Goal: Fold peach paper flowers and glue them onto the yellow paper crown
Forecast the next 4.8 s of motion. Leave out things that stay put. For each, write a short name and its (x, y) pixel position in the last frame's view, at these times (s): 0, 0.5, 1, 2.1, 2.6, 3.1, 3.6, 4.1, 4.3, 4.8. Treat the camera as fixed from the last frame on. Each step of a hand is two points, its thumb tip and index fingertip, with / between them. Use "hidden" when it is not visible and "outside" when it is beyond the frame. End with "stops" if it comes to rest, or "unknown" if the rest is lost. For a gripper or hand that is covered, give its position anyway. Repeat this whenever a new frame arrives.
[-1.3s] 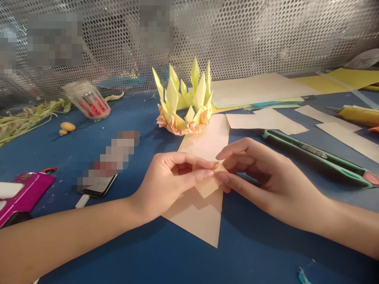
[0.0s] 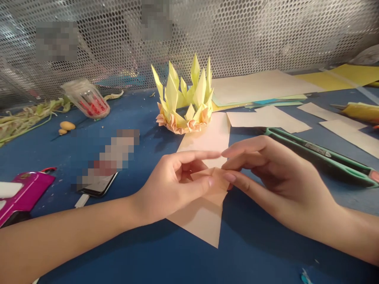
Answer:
small folded peach paper: (213, 183) (215, 186) (208, 166) (208, 164) (207, 162) (207, 161) (209, 164) (210, 165) (210, 166) (208, 164)
left hand: (222, 179)/(225, 154) (221, 193)/(214, 181) (212, 156)/(200, 158) (214, 155)/(218, 161) (215, 155)/(214, 160) (219, 161)/(208, 150) (222, 172)/(209, 153) (223, 175)/(213, 147) (223, 175)/(215, 155) (227, 186)/(212, 156)
right hand: (222, 173)/(222, 161) (222, 171)/(225, 161) (213, 181)/(226, 181) (216, 173)/(223, 172) (217, 174)/(213, 175) (215, 177)/(209, 182) (211, 184)/(232, 178) (210, 183)/(231, 173) (211, 182)/(231, 175) (215, 171)/(216, 161)

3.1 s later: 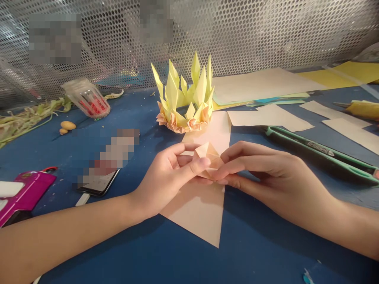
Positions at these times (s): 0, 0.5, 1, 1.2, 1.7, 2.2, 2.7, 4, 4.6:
small folded peach paper: (208, 160) (209, 163) (210, 164) (211, 165) (209, 163) (208, 167) (212, 173) (217, 174) (220, 178)
left hand: (220, 160)/(209, 149) (223, 171)/(209, 152) (224, 174)/(214, 146) (224, 174)/(215, 154) (227, 186)/(213, 155) (219, 172)/(213, 172) (229, 185)/(222, 187) (220, 172)/(212, 187) (225, 181)/(210, 194)
right hand: (215, 176)/(210, 181) (211, 183)/(233, 177) (211, 182)/(232, 172) (212, 182)/(232, 174) (216, 170)/(216, 160) (220, 175)/(216, 174) (227, 166)/(221, 174) (215, 176)/(214, 167) (212, 182)/(227, 190)

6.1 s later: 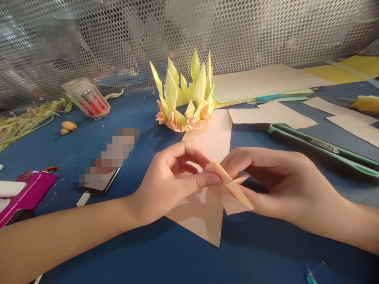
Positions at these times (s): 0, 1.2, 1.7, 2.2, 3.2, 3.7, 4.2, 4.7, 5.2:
small folded peach paper: (231, 188) (223, 177) (220, 177) (220, 176) (219, 168) (217, 171) (215, 176) (219, 170) (219, 171)
left hand: (234, 189)/(208, 167) (226, 190)/(225, 175) (231, 194)/(219, 183) (236, 198)/(221, 182) (234, 176)/(208, 150) (227, 178)/(206, 143) (241, 191)/(213, 149) (233, 179)/(220, 171) (233, 171)/(215, 172)
right hand: (223, 190)/(223, 187) (216, 180)/(215, 171) (213, 191)/(227, 187) (214, 184)/(226, 184) (223, 192)/(214, 192) (247, 203)/(208, 191) (235, 200)/(216, 206) (224, 166)/(215, 158) (237, 170)/(210, 154)

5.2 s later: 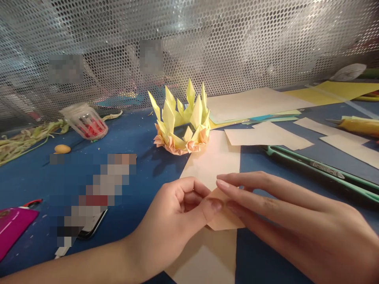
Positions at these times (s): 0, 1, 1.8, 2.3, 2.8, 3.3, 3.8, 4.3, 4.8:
small folded peach paper: (223, 210) (220, 220) (218, 217) (221, 212) (222, 211) (224, 216) (223, 213) (221, 206) (218, 210)
left hand: (239, 210)/(219, 208) (249, 241)/(219, 229) (246, 233)/(222, 230) (232, 208)/(233, 217) (227, 201)/(225, 217) (240, 220)/(231, 227) (235, 222)/(226, 229) (234, 208)/(219, 217) (228, 199)/(207, 201)

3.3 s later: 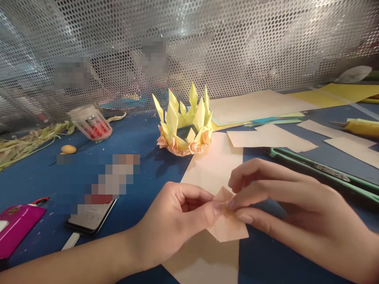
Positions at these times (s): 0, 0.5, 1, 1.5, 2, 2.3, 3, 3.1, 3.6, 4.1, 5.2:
small folded peach paper: (226, 216) (225, 214) (223, 207) (220, 210) (220, 205) (221, 204) (221, 198) (221, 198) (226, 204) (225, 204) (226, 213)
left hand: (243, 220)/(234, 227) (238, 223)/(229, 229) (237, 208)/(221, 217) (231, 199)/(210, 202) (218, 192)/(211, 201) (221, 199)/(225, 199) (226, 204)/(223, 190) (224, 199)/(224, 190) (240, 222)/(234, 207) (228, 208)/(231, 190) (233, 205)/(230, 198)
right hand: (234, 218)/(223, 207) (218, 209)/(230, 218) (221, 215)/(219, 196) (228, 234)/(222, 220) (222, 221)/(218, 214) (221, 212)/(215, 217) (229, 197)/(228, 209) (231, 202)/(227, 211) (231, 200)/(240, 222) (228, 196)/(240, 220) (231, 202)/(228, 181)

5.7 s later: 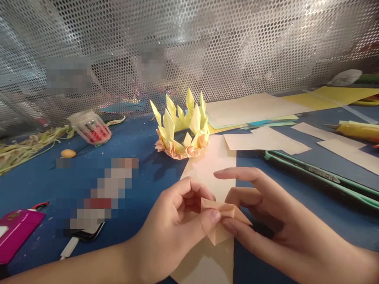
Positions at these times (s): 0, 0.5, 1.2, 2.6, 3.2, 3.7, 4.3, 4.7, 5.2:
small folded peach paper: (223, 219) (223, 220) (216, 224) (216, 204) (223, 205) (219, 207) (221, 208) (222, 217) (222, 220)
left hand: (226, 205)/(212, 206) (229, 212)/(211, 201) (233, 224)/(216, 200) (221, 213)/(226, 207) (220, 214)/(233, 218) (222, 227)/(230, 210) (223, 211)/(219, 207) (231, 214)/(229, 228) (221, 203)/(233, 215)
right hand: (222, 216)/(207, 181) (227, 228)/(200, 202) (243, 228)/(222, 242) (219, 209)/(223, 213) (213, 220)/(231, 213) (217, 200)/(221, 208) (221, 217)/(223, 215) (220, 211)/(219, 212) (226, 206)/(210, 217)

